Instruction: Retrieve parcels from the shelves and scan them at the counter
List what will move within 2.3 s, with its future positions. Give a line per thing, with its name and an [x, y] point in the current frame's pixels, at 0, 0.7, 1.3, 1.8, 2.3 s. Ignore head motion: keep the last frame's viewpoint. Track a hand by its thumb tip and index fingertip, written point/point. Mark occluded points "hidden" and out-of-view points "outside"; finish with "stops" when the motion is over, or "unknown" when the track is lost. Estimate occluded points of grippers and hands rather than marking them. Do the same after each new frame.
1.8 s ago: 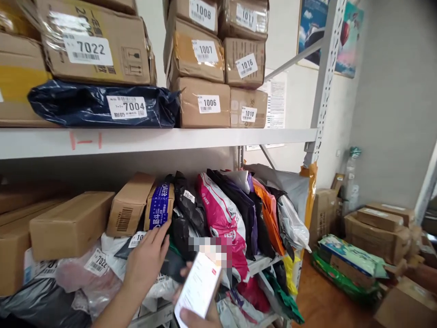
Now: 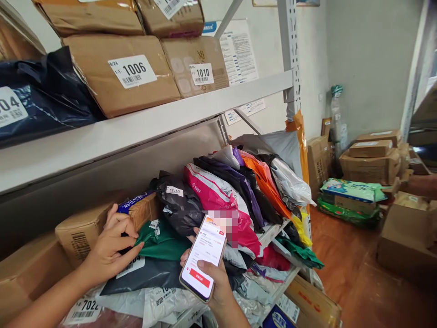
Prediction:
smartphone: [204, 258] [200, 262] [200, 261] [188, 257] [192, 257]
small cardboard box with blue tape: [139, 210] [134, 213] [135, 213] [137, 217] [139, 222]
left hand: [141, 237]/[133, 252] [154, 245]/[158, 238] [149, 255]/[162, 240] [147, 229]/[155, 223] [132, 291]/[141, 257]
right hand: [199, 263]/[197, 229] [186, 271]/[195, 234] [187, 272]/[193, 237] [175, 274]/[179, 237] [183, 270]/[183, 236]

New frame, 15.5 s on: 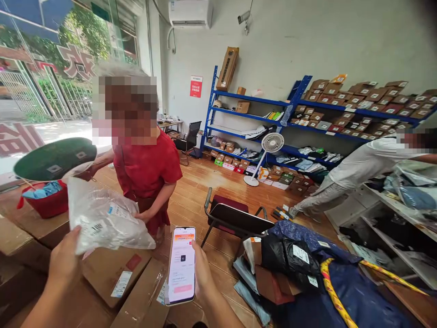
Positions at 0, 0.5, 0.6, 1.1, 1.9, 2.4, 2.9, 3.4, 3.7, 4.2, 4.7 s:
smartphone: [182, 264] [199, 241] [201, 239] [205, 241] [199, 247] [200, 250] stops
right hand: [192, 239]/[182, 245] [206, 220]/[199, 226] [209, 218]/[201, 225] [209, 220]/[203, 227] [209, 251]/[199, 237] [209, 266]/[200, 239] [213, 232]/[201, 239] [216, 236]/[204, 247] [217, 238]/[205, 249] [213, 238]/[202, 247] [209, 229]/[203, 231]

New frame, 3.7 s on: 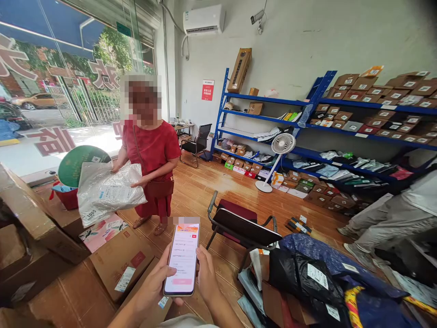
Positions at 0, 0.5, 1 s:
left hand: [178, 268]/[172, 240] [178, 269]/[171, 240] [175, 277]/[175, 241]
right hand: [198, 246]/[188, 256] [196, 246]/[187, 254] [194, 235]/[190, 236]

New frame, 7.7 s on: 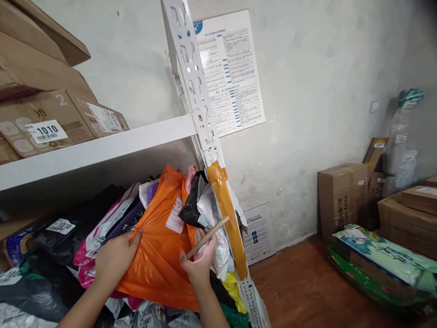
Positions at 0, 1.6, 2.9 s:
smartphone: [207, 238] [209, 244] [219, 237]
orange plastic mailer bag: [161, 248] [177, 237] [175, 233]
left hand: [139, 229]/[138, 237] [174, 204]/[171, 201] [184, 219]/[185, 211]
right hand: [182, 250]/[207, 229] [184, 260]/[206, 230] [199, 246]/[211, 228]

